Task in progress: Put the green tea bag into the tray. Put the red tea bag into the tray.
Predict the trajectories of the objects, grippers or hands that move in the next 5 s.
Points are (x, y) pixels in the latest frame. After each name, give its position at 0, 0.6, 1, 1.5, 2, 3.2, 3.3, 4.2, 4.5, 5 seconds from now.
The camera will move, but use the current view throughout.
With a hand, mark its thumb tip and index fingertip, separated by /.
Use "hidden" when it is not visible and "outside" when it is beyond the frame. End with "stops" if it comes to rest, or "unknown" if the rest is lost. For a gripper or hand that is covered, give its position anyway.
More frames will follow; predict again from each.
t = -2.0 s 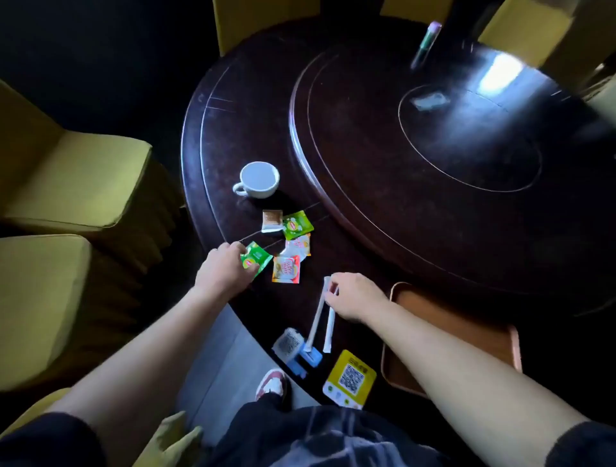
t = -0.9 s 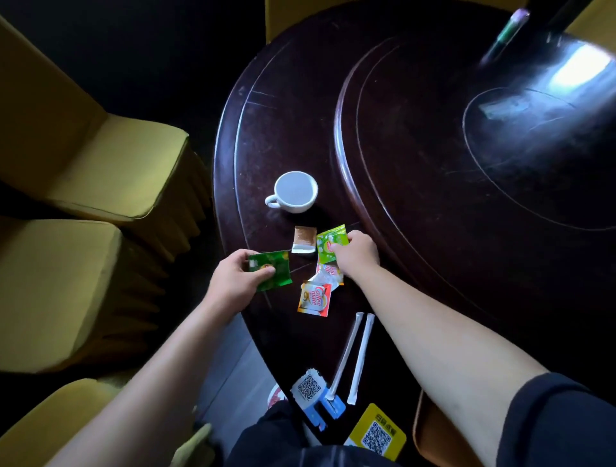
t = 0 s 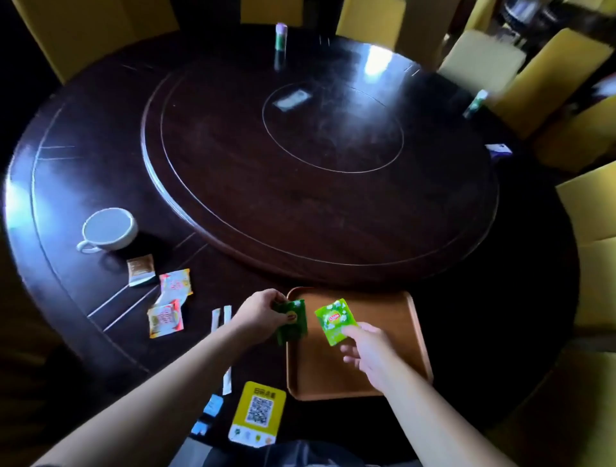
dark green tea bag: (291, 321) (311, 318) (306, 311) stops
light green tea bag: (336, 321) (339, 319) (334, 314) (332, 306) (327, 302) hidden hidden hidden (335, 306) (335, 306)
red and white Coffee-mate packet: (166, 319) (166, 319) (166, 319) (166, 319) (166, 319) (157, 319) (153, 319) (244, 307) (299, 321) (315, 348)
red and white Coffee-mate packet: (176, 284) (176, 284) (176, 284) (176, 284) (176, 284) (175, 282) (176, 282) (285, 294) (335, 319) (343, 346)
left hand: (293, 319)/(288, 308) (306, 325)/(305, 308) (328, 359)/(312, 332) (322, 344)/(315, 309) (301, 324)/(292, 309) (151, 324)/(142, 318) (144, 321)/(138, 319) (235, 309)/(233, 315) (296, 326)/(290, 327) (315, 348)/(297, 346)
right hand: (342, 331)/(342, 328) (347, 330)/(356, 319) (337, 328)/(333, 311) (336, 317)/(332, 302) (320, 314)/(325, 310) (187, 285)/(175, 258) (186, 285)/(171, 263) (293, 295)/(294, 296) (345, 321)/(344, 324) (354, 347)/(359, 346)

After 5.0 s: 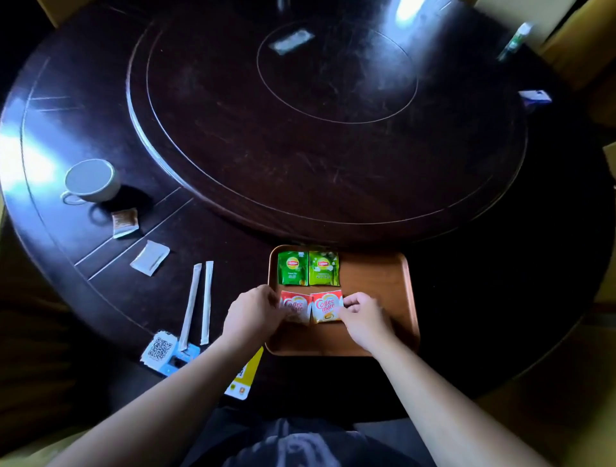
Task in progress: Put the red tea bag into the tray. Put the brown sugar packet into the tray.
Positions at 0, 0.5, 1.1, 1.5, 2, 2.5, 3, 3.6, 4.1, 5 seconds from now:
brown sugar packet: (125, 222) (125, 222) (125, 222) (125, 222) (125, 222) (125, 222) (125, 222) (129, 222) (119, 241) (280, 311)
brown sugar packet: (150, 257) (150, 257) (150, 257) (150, 257) (150, 257) (150, 257) (150, 257) (147, 260) (148, 258) (328, 307)
left hand: (294, 306)/(276, 303) (291, 335)/(305, 317) (294, 313)/(307, 307) (293, 318)/(300, 307) (245, 309)/(239, 305) (173, 308)/(161, 312) (121, 262)/(107, 259) (134, 230)/(118, 207) (105, 238)/(108, 239) (274, 322)/(271, 317)
right hand: (337, 307)/(343, 307) (324, 320)/(317, 303) (328, 308)/(318, 296) (327, 308)/(319, 296) (304, 299)/(306, 298) (221, 293)/(227, 288) (143, 268)/(159, 250) (136, 270)/(148, 243) (145, 257)/(155, 259) (322, 291)/(322, 300)

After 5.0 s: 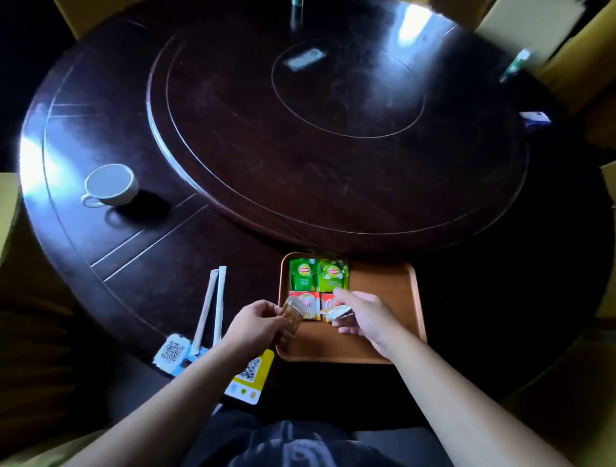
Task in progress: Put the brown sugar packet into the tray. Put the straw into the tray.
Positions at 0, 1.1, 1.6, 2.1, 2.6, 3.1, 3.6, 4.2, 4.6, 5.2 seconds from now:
brown sugar packet: (292, 316) (304, 339) (308, 338) stops
brown sugar packet: (339, 313) (341, 336) (339, 339) (330, 340) (340, 343) stops
paper-wrapped straw: (205, 311) (205, 311) (205, 311) (205, 311) (205, 311) (202, 301) (194, 303) (269, 281) (351, 295) (370, 307)
paper-wrapped straw: (219, 305) (219, 305) (219, 305) (219, 305) (219, 305) (215, 307) (221, 303) (299, 271) (385, 301) (391, 311)
left hand: (287, 326)/(284, 321) (304, 360)/(303, 339) (315, 384)/(316, 346) (287, 359)/(281, 341) (198, 324)/(186, 320) (197, 318)/(193, 322) (191, 316)/(189, 309) (270, 295)/(268, 294) (354, 304)/(352, 304) (378, 314)/(374, 310)
right hand: (334, 297)/(334, 306) (342, 337)/(337, 321) (343, 353)/(333, 343) (324, 339)/(323, 332) (237, 332)/(234, 324) (221, 307)/(209, 306) (233, 306)/(220, 304) (305, 278)/(304, 277) (389, 291)/(383, 293) (405, 302)/(398, 303)

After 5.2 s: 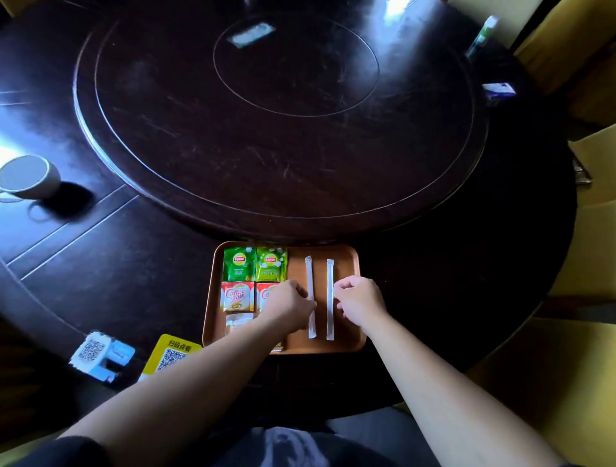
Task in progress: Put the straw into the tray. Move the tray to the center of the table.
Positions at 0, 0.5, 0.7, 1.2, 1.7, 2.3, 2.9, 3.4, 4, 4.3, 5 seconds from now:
paper-wrapped straw: (310, 297) (311, 297) (311, 297) (303, 172) stops
paper-wrapped straw: (330, 299) (330, 300) (330, 301) (320, 176) stops
brown rectangular tray: (285, 298) (285, 298) (285, 298) (285, 298) (285, 298) (273, 302) (269, 217) (280, 176) (282, 169) stops
left hand: (313, 303)/(308, 299) (317, 330)/(315, 283) (317, 329)/(316, 282) (272, 294)/(262, 275) (212, 298)/(212, 288) (194, 299)/(193, 288) (191, 210)/(192, 203) (209, 171)/(213, 161) (218, 166)/(222, 158) (215, 171)/(214, 171) (114, 235)/(107, 236)
right hand: (341, 289)/(334, 291) (329, 309)/(326, 283) (330, 310)/(327, 283) (348, 296)/(348, 279) (361, 298)/(363, 288) (357, 304)/(356, 296) (348, 222)/(346, 213) (346, 182)/(349, 174) (345, 176)/(348, 171) (336, 182)/(344, 175) (211, 226)/(214, 227)

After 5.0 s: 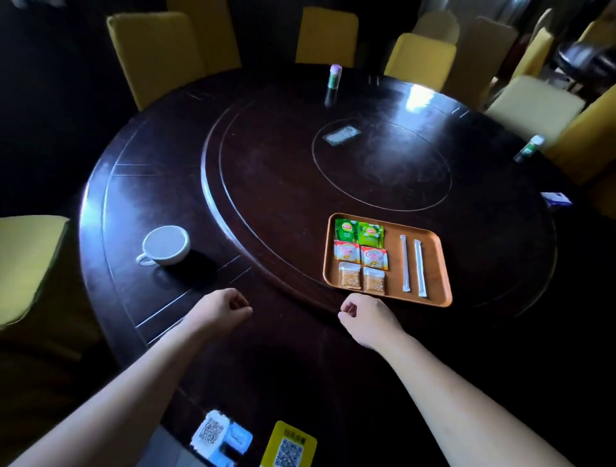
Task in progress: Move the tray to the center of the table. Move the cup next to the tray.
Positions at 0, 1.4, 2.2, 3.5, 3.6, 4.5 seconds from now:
white cup: (167, 246) (177, 245) (293, 235) (310, 231) stops
left hand: (251, 312)/(245, 312) (167, 258)/(163, 269) (281, 247)/(273, 254) (326, 243)/(300, 216) (324, 243)/(303, 214) (311, 263)/(301, 235)
right hand: (341, 314)/(343, 315) (276, 300)/(281, 278) (313, 318)/(320, 286) stops

